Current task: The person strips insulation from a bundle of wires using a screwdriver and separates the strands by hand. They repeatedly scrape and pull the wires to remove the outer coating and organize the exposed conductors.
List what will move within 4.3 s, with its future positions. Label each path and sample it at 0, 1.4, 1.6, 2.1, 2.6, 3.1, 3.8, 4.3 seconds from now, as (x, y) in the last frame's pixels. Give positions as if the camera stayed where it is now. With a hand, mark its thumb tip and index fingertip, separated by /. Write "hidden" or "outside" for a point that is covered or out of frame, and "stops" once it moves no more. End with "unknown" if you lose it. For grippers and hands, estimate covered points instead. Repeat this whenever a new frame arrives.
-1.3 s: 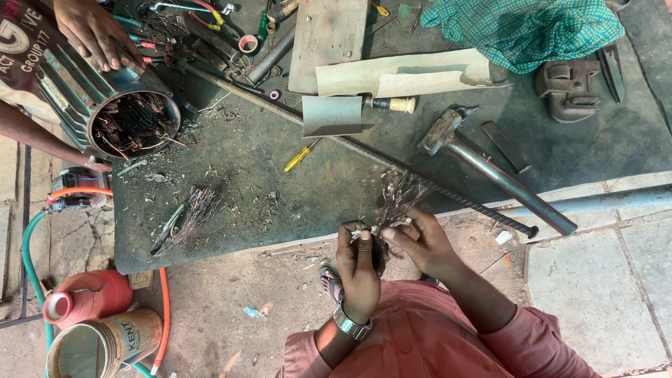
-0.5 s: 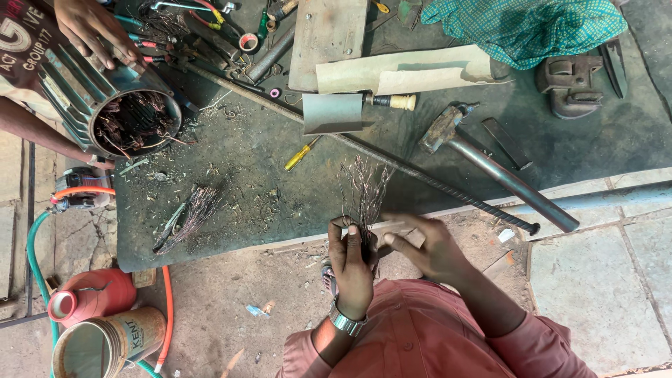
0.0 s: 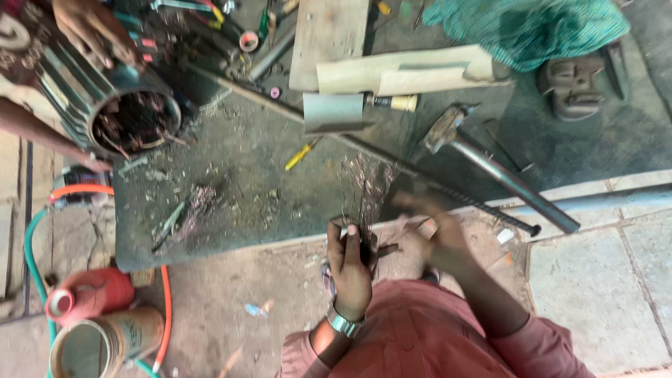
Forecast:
bundle of copper wire strands: (365, 213) (363, 220) (367, 218) (359, 220) (361, 224) (352, 227) (365, 221) (359, 223)
left hand: (352, 224)/(357, 225) (372, 239)/(368, 229) (375, 238)/(370, 233) (367, 238)/(368, 241) (384, 240)/(375, 235) (371, 238)/(368, 241) (372, 237)/(375, 233) (368, 236)/(370, 242)
right hand: (404, 230)/(395, 204) (399, 229)/(392, 220) (398, 229)/(394, 216) (393, 233)/(386, 223) (392, 230)/(385, 223) (391, 232)/(386, 229) (396, 225)/(391, 219) (390, 235)/(389, 232)

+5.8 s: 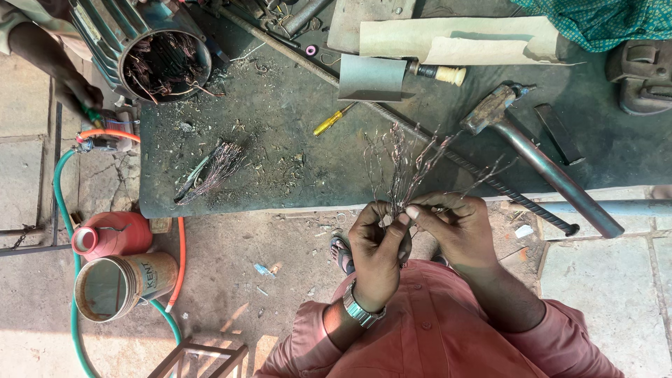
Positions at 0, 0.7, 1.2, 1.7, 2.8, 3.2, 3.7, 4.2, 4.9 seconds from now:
right hand: (414, 213)/(411, 207) (415, 211)/(415, 207) (421, 212)/(420, 197) (418, 210)/(416, 205) (418, 213)/(417, 211) (424, 213)/(423, 210) (426, 202)/(426, 186) (435, 196)/(434, 187) (437, 196)/(433, 194)

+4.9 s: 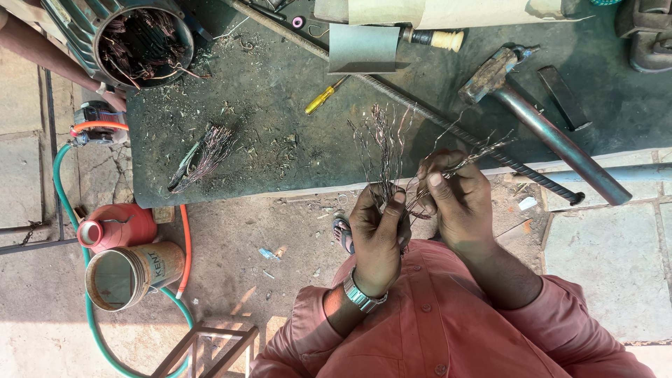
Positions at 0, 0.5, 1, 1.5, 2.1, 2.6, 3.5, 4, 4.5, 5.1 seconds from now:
bundle of copper wire strands: (388, 178) (394, 179) (397, 180) (402, 179) stops
left hand: (400, 195)/(398, 200) (403, 197)/(403, 197) (408, 199)/(406, 199) (413, 200)/(411, 200) (402, 195)/(402, 204) (405, 196)/(409, 199) (396, 194)/(397, 196) stops
right hand: (435, 176)/(431, 173) (422, 184)/(426, 170) (427, 180)/(428, 176) (416, 188)/(422, 175) (418, 186)/(425, 177) (419, 182)/(421, 171) (421, 177)/(422, 181) (417, 183)/(416, 174) (423, 178)/(416, 179) (412, 185)/(418, 174)

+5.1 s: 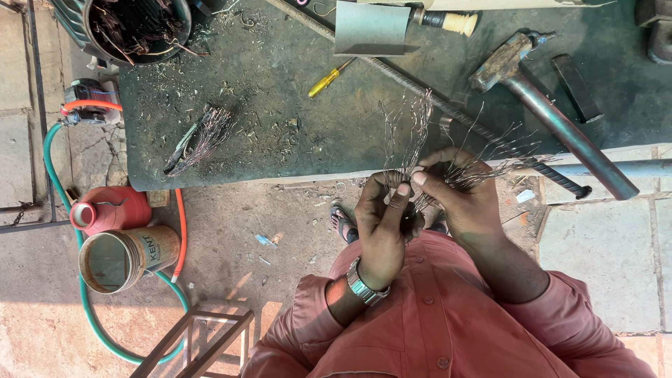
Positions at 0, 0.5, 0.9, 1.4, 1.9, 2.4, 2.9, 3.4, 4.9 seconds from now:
right hand: (421, 177)/(427, 166) (420, 181)/(424, 172) (416, 181)/(420, 171) (425, 179)/(426, 176) (428, 179)/(431, 165) (435, 171)/(436, 166) (424, 176)/(423, 168) (432, 176)/(435, 170) (426, 178)/(426, 174)

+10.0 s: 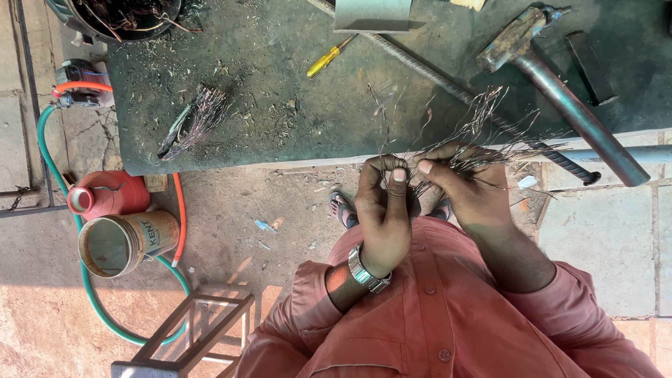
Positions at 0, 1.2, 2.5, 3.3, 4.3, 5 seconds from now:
bundle of copper wire strands: (435, 161) (435, 165) (432, 171) (431, 169) (432, 174) (438, 159)
right hand: (427, 167)/(423, 163) (425, 171)/(426, 163) (437, 171)/(432, 163) (430, 165)/(428, 159) (428, 174)/(442, 163) (425, 162)/(424, 157)

